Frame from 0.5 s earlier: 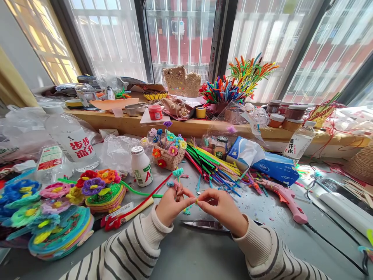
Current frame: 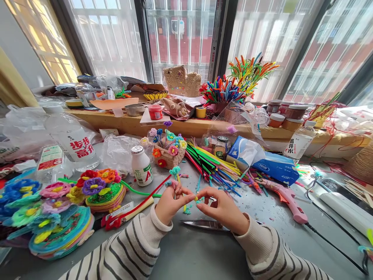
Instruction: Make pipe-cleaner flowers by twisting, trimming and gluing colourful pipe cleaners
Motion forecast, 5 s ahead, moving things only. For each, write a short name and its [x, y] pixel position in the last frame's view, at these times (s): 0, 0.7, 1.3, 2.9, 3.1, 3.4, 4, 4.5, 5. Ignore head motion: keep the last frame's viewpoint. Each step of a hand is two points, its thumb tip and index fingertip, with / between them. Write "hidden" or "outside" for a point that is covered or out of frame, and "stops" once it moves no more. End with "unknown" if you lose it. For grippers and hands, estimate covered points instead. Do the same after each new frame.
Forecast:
teal pipe-cleaner flower: [175, 172] [176, 172] [179, 174] [196, 186] [196, 184] [202, 192] [199, 187] [202, 194] [202, 195]
tiny yellow pipe-cleaner piece: [196, 198] [196, 199] [196, 196] [199, 207] [199, 205] [212, 187] [213, 184] [207, 193] [205, 195]
left hand: [194, 196]/[178, 192] [195, 196]/[179, 194] [196, 197]/[179, 195] [199, 207]/[194, 208] [198, 205]/[193, 205] [194, 198]/[194, 205] [193, 194]/[194, 205] [196, 196]/[198, 204] [196, 198]/[199, 206]
right hand: [199, 205]/[196, 201] [199, 200]/[198, 202] [203, 199]/[195, 198] [201, 207]/[202, 209] [203, 206]/[203, 207] [216, 189]/[215, 191] [220, 185]/[218, 187] [215, 194]/[210, 194] [212, 196]/[208, 197]

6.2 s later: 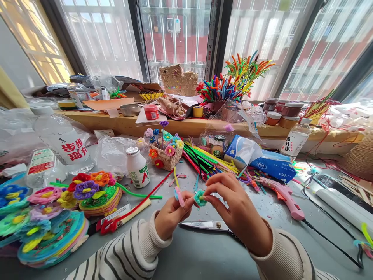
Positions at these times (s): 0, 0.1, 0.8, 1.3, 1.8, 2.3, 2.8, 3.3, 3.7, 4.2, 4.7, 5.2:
teal pipe-cleaner flower: [199, 198] [199, 194] [182, 181] [191, 171] [182, 169] [177, 166] [178, 164] [178, 163] [179, 165] [182, 164] [189, 161] [203, 161]
small silver scissors: [212, 199] [212, 199] [212, 199] [212, 199] [212, 199] [212, 199] [212, 201] [196, 207] [182, 221] [183, 217] [189, 210] [194, 203]
tiny yellow pipe-cleaner piece: [200, 193] [200, 193] [183, 178] hidden hidden hidden hidden hidden hidden hidden hidden hidden
left hand: [194, 200]/[198, 207] [191, 197]/[195, 203] [186, 196]/[183, 197] [187, 193]/[192, 190] [186, 189]/[184, 188] [182, 185]/[179, 183] [178, 183]/[179, 180] [180, 184]/[180, 183] [181, 186]/[180, 186] [183, 187]/[183, 186] [182, 185]/[187, 183] [192, 194]/[189, 197]
right hand: [209, 194]/[207, 196] [213, 191]/[209, 189] [184, 224]/[186, 226] [191, 210]/[193, 216] [187, 221]/[189, 225] [217, 193]/[217, 192] [223, 201]/[221, 199] [196, 209]/[204, 215] [185, 235]/[190, 234] [182, 236]/[191, 234] [185, 224]/[197, 226] [191, 214]/[202, 217]

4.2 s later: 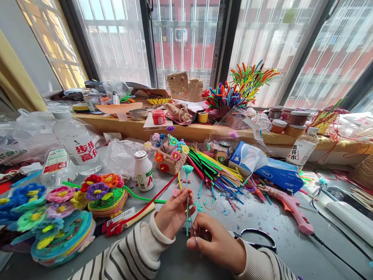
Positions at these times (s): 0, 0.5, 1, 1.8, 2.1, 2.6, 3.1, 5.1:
teal pipe-cleaner flower: [188, 170] [195, 167] [208, 168] [213, 169] [207, 165] [206, 165] [188, 158] [194, 164]
small silver scissors: [192, 224] [197, 218] [202, 210] [202, 213] [203, 212] [204, 209] [204, 205] [199, 210]
left hand: [189, 193]/[188, 192] [188, 191]/[192, 189] [197, 201]/[194, 203] [199, 204]/[195, 208] [199, 204]/[195, 209] [200, 205]/[195, 209] [190, 193]/[187, 195] [191, 194]/[188, 202]
right hand: [187, 243]/[196, 243] [189, 232]/[201, 234] [195, 222]/[207, 225] [198, 220]/[209, 229] [204, 224]/[199, 230] [198, 221]/[212, 229] [212, 202]/[208, 204] [190, 142]/[191, 139]

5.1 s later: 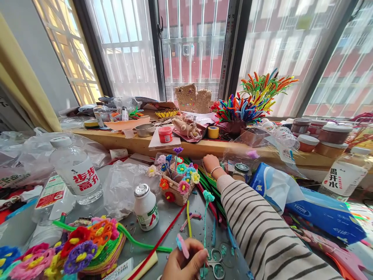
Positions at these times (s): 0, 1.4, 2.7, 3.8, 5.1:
teal pipe-cleaner flower: [208, 198] [205, 235] [203, 223] [235, 233] [235, 224]
left hand: [207, 251]/[203, 259] outside outside outside outside
right hand: [202, 161]/[202, 157] [185, 156]/[187, 152] [215, 163]/[211, 161] [240, 271]/[239, 268] outside/[234, 270]

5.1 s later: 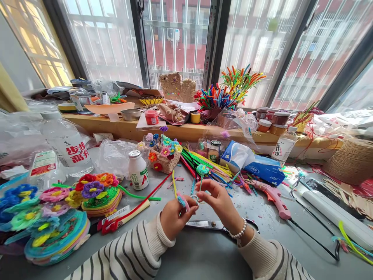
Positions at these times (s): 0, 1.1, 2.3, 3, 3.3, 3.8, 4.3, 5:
teal pipe-cleaner flower: [202, 170] [288, 147] [226, 159] [167, 153] [157, 151] [154, 148] [166, 145] [162, 136]
small woven flower basket: [164, 159] [164, 159] [164, 159] [164, 159] [164, 159] [167, 157] [172, 157] [170, 159]
left hand: [196, 208]/[196, 210] [179, 198]/[183, 197] [182, 191]/[181, 181] [168, 163]/[167, 164] [163, 157]/[162, 161] [160, 157]/[162, 157] [171, 153]/[170, 155] [164, 143]/[163, 148]
right hand: [200, 193]/[199, 191] [258, 160]/[257, 161] [215, 180]/[215, 184] [200, 197]/[197, 185] [200, 199]/[196, 186] [200, 200]/[195, 187] [201, 199]/[196, 188] [200, 199]/[196, 191]

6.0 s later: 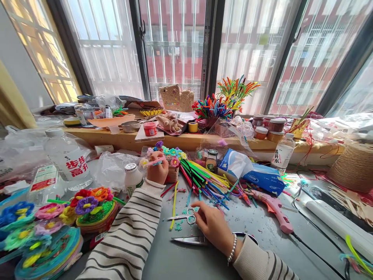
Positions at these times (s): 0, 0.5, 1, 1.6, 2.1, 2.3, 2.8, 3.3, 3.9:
small silver scissors: [185, 216] [185, 216] [185, 216] [185, 216] [185, 216] [185, 216] [179, 200] hidden hidden
long yellow pipe cleaner: [174, 205] [174, 205] [174, 205] [174, 205] [174, 205] [174, 205] [170, 211] [172, 192] [172, 192]
left hand: [164, 158]/[164, 154] [162, 171]/[164, 162] [192, 212]/[197, 197] [188, 207]/[190, 201] [179, 216]/[179, 214] [179, 214]/[179, 213] [173, 198]/[169, 200] [181, 211]/[184, 212] [184, 219]/[185, 217]
right hand: [196, 214]/[191, 209] [195, 215]/[191, 220] [212, 202]/[210, 200] [215, 193]/[215, 197] [200, 215]/[198, 214] [199, 214]/[197, 212] [202, 208]/[199, 209] [198, 213]/[189, 213] [200, 215]/[195, 213]

